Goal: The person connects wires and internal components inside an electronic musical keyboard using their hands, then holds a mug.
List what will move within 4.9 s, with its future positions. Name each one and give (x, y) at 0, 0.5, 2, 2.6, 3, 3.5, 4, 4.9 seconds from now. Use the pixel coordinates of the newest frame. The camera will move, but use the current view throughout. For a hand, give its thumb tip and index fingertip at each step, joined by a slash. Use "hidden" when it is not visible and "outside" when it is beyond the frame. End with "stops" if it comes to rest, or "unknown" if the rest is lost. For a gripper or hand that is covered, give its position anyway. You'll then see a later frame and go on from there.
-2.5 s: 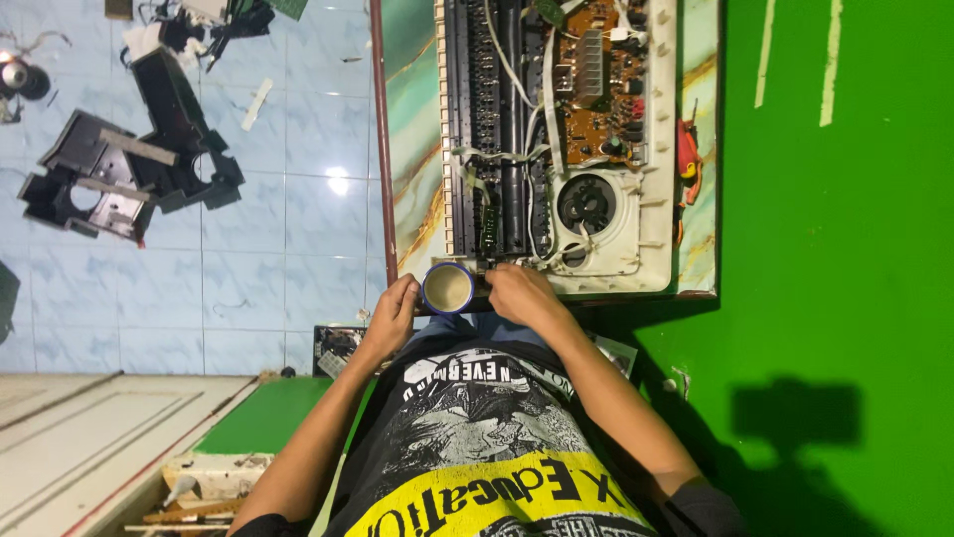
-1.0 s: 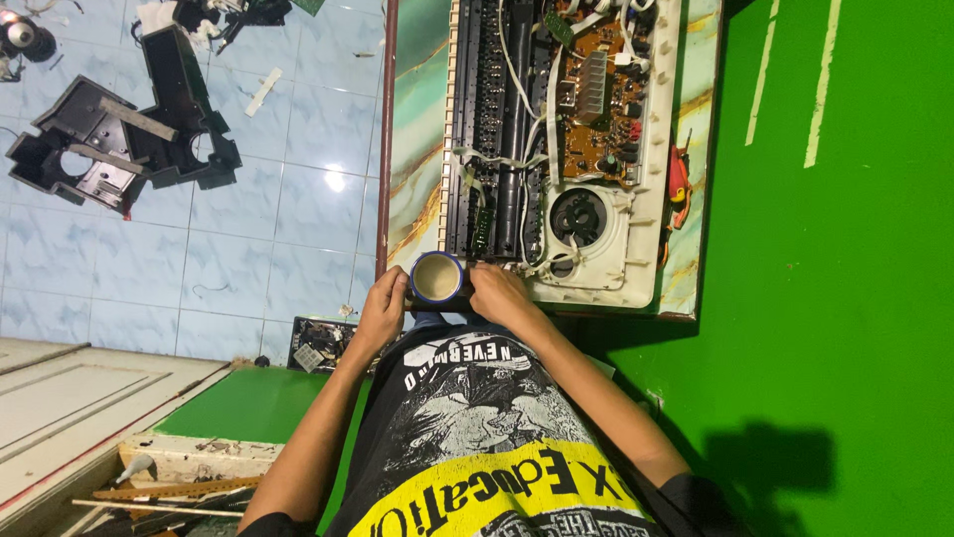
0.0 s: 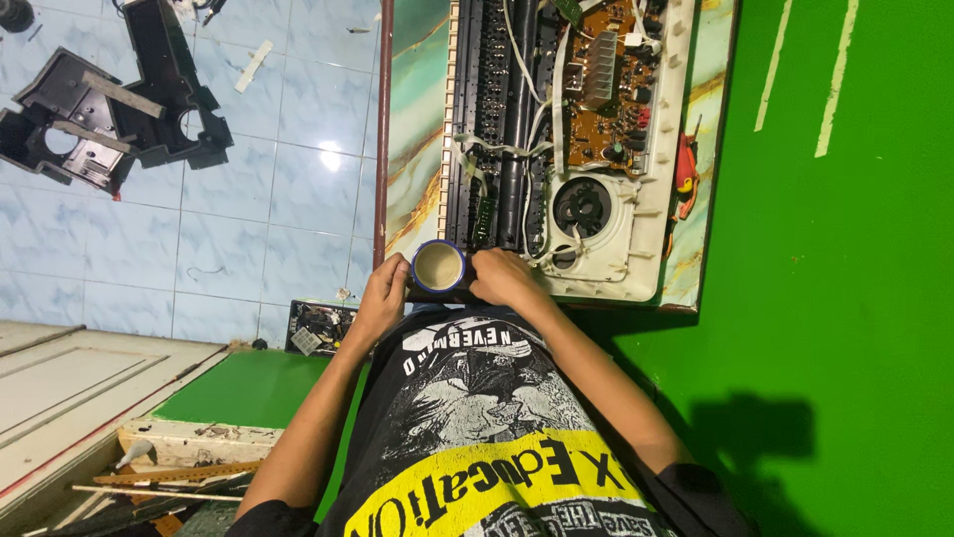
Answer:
blue-rimmed mug: (438, 267) (439, 264) (456, 263) (462, 262) (451, 256) (455, 256) (472, 269) (478, 271)
left hand: (406, 262)/(404, 279) (407, 260)/(406, 275) (424, 257)/(423, 271) (429, 254)/(428, 268) (417, 252)/(418, 266) (423, 248)/(423, 264) (441, 258)/(437, 271) (447, 262)/(443, 273)
right hand: (480, 283)/(485, 275) (477, 284)/(481, 280) (518, 273)/(519, 268) (510, 283)/(510, 276) (501, 275)/(498, 269) (502, 280)/(504, 274) (529, 285)/(527, 280) (527, 282)/(523, 278)

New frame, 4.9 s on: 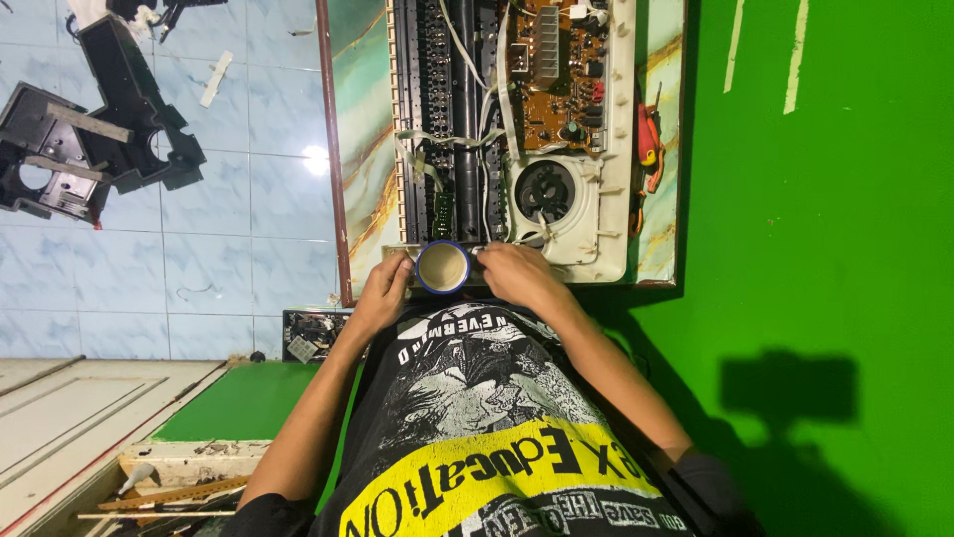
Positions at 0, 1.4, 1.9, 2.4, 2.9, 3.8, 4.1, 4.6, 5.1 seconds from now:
blue-rimmed mug: (443, 267) (450, 273) (455, 271) (462, 272) (465, 268) stops
small white tissue wad: (479, 251) hidden hidden hidden (498, 248) hidden hidden hidden hidden
left hand: (409, 261)/(408, 272) (417, 267)/(416, 276) (423, 268)/(421, 278) (430, 270)/(432, 279) (432, 263)/(429, 275) stops
right hand: (495, 273)/(490, 269) (506, 284)/(506, 279) (521, 283)/(519, 274) (509, 275)/(503, 266) (511, 254)/(507, 248) (510, 257)/(505, 245) (516, 258)/(512, 250) stops

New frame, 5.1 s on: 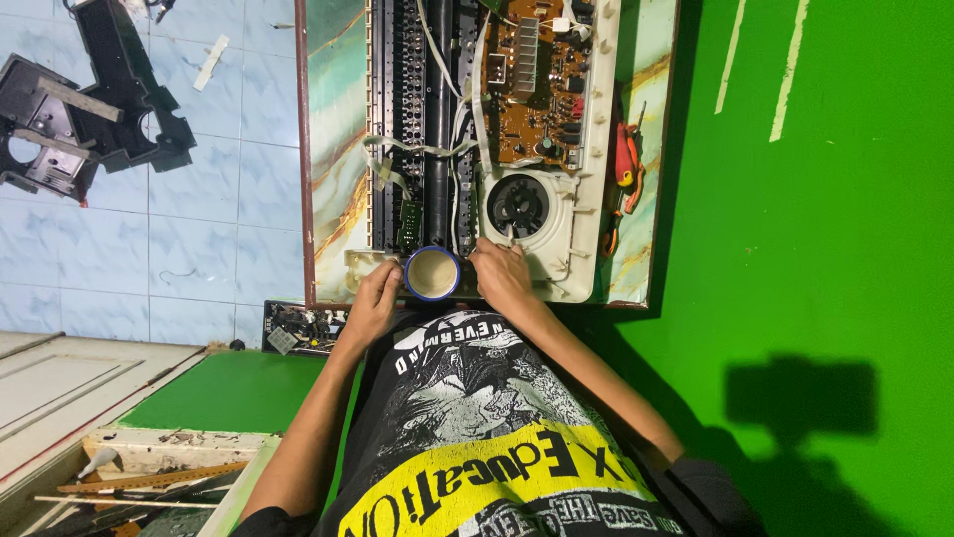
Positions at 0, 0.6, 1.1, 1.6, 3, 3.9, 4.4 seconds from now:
right hand: (491, 273)/(476, 261) (491, 288)/(488, 288) (482, 285)/(477, 281) (483, 284)/(484, 282) (483, 287)/(483, 260) (471, 287)/(464, 280) (463, 291)/(462, 279)

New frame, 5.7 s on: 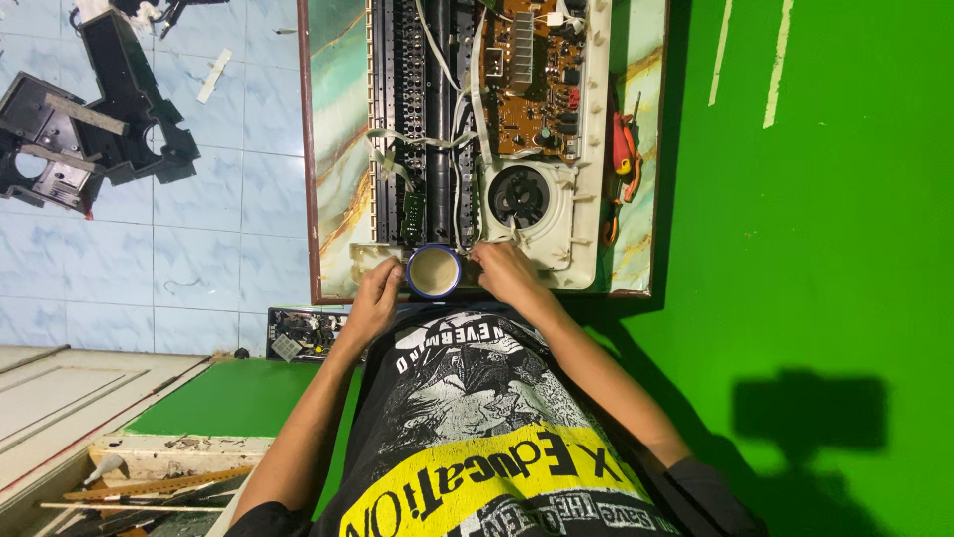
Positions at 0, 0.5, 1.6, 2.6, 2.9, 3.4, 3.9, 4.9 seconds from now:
left hand: (400, 268)/(397, 280) (404, 271)/(405, 283) (414, 266)/(413, 277) stops
right hand: (489, 271)/(478, 258) (489, 259)/(479, 262) (490, 273)/(481, 260) (496, 271)/(476, 257) (491, 280)/(486, 259) (492, 267)/(482, 263) (478, 275)/(476, 264) (503, 276)/(502, 267)

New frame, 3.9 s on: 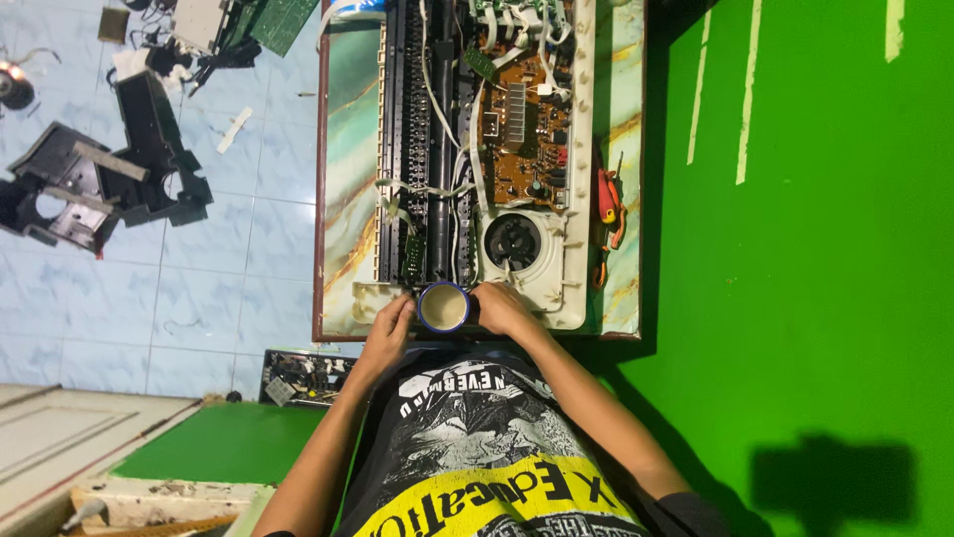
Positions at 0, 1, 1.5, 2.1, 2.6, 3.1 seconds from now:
right hand: (474, 316)/(472, 306) (498, 317)/(496, 309) (487, 311)/(484, 311) (487, 309)/(486, 309) (495, 319)/(496, 312) (487, 306)/(485, 309)

